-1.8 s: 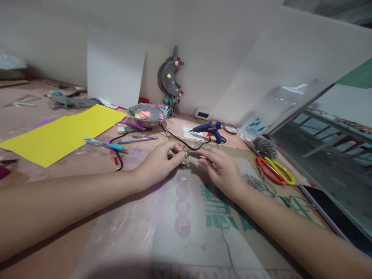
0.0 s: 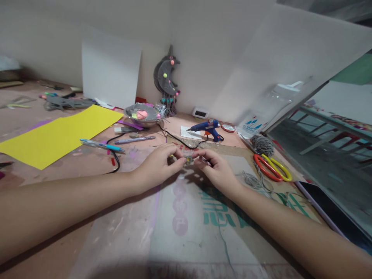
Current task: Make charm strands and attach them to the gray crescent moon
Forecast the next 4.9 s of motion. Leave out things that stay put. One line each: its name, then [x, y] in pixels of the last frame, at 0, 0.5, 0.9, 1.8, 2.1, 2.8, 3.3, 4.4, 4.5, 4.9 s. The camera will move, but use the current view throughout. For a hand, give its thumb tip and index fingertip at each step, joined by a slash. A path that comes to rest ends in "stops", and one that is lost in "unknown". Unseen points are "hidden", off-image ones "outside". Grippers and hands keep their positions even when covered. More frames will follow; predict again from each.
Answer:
small metal thread snips: [206, 162] [203, 155] [195, 153] [194, 153] [194, 153] [194, 155] [194, 154] [204, 161] stops
left hand: [185, 159]/[182, 164] [184, 157]/[181, 162] [183, 153]/[179, 159] [182, 154]/[179, 158] [182, 154]/[179, 159] [181, 151]/[179, 156] [181, 151]/[180, 156] [186, 157]/[184, 163] [187, 158]/[186, 163] [186, 161]/[185, 165]
right hand: [194, 160]/[192, 159] [200, 156]/[197, 151] [200, 156]/[195, 151] [199, 156]/[194, 151] [199, 156]/[194, 151] [198, 158]/[193, 152] [197, 157]/[193, 153] [194, 162]/[192, 162] [194, 162]/[192, 164] [194, 161]/[193, 167]

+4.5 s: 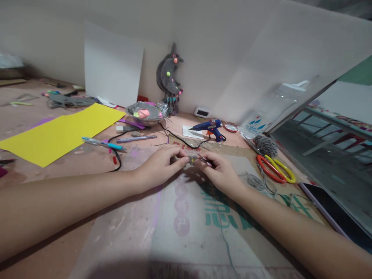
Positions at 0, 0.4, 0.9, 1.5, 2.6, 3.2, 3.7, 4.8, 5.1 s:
gray yarn charm strand with beads: [192, 160] [191, 158] [192, 159] [185, 159] [186, 161] [184, 159] [193, 160] stops
small metal thread snips: [207, 162] [208, 162] [205, 165] [207, 153] [197, 156] [202, 153] [209, 161] [208, 162] [205, 156]
left hand: [189, 158]/[188, 163] [189, 161]/[187, 164] [190, 161]/[190, 161] [187, 155]/[188, 155] [190, 155]/[189, 158] [187, 152]/[187, 154] [189, 160]/[193, 158] [189, 159]/[189, 162] [188, 158]/[189, 160]
right hand: [196, 162]/[194, 164] [197, 161]/[196, 167] [194, 167]/[192, 166] [201, 155]/[197, 150] [199, 161]/[194, 153] [203, 156]/[199, 149] [198, 158]/[196, 162] [197, 162]/[195, 159] [197, 160]/[195, 154]

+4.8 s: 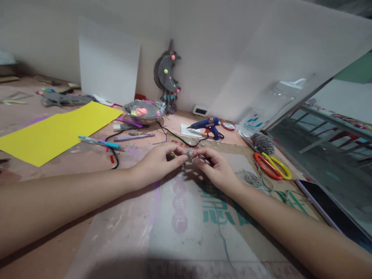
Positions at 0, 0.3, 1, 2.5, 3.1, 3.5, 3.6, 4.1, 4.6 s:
gray yarn charm strand with beads: [190, 155] [188, 156] [189, 161] [183, 159] stops
small metal thread snips: [205, 160] [203, 154] [203, 166] [195, 154] stops
left hand: [187, 157]/[187, 160] [186, 156]/[187, 158] [189, 160]/[186, 165] [184, 150]/[185, 154] stops
right hand: [195, 159]/[192, 157] [195, 158]/[193, 152] [192, 164]/[190, 164] [196, 156]/[192, 153] [195, 158]/[190, 154] [196, 157]/[192, 153] stops

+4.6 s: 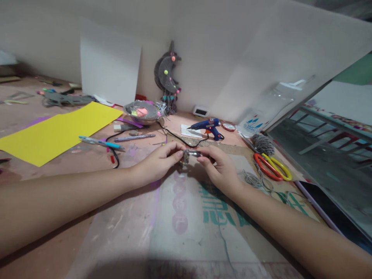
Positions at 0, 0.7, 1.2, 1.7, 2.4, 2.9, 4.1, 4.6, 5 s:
small metal thread snips: [196, 154] [196, 154] [195, 156] [195, 154] [210, 160] [217, 157] [211, 166] [212, 152] [199, 150]
left hand: [186, 152]/[187, 156] [186, 153]/[187, 157] [187, 155]/[188, 160] [187, 154]/[188, 159] [187, 159]/[187, 159] [187, 160]/[187, 161] [186, 161]/[187, 163] [185, 158]/[187, 158] [183, 150]/[187, 151]
right hand: [198, 157]/[194, 154] [198, 156]/[193, 153] [196, 158]/[191, 154] [197, 157]/[192, 154] [197, 160]/[194, 155] [206, 150]/[202, 154] [196, 161]/[193, 160] [203, 146]/[202, 146] [202, 153]/[196, 149]

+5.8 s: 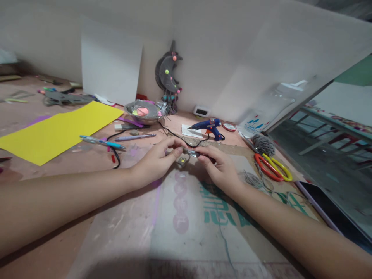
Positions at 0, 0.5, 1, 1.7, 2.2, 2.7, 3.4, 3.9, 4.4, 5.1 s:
small metal thread snips: [195, 153] [195, 154] [196, 152] [195, 154] [195, 154] [199, 149] [202, 148] [203, 160] [202, 161] [195, 151]
left hand: [182, 149]/[187, 149] [183, 150]/[187, 150] [183, 149]/[186, 150] [183, 149]/[187, 150] [183, 150]/[186, 152] [187, 154]/[189, 153] [187, 152]/[189, 153] [189, 157]/[188, 160] [188, 161]/[185, 168] [184, 146]/[179, 157]
right hand: [199, 156]/[192, 153] [199, 155]/[192, 152] [200, 154]/[193, 151] [198, 156]/[192, 152] [198, 157]/[192, 152] [203, 152]/[198, 145] [203, 152]/[200, 146] [193, 161]/[190, 159] [192, 161]/[192, 165] [200, 154]/[193, 149]

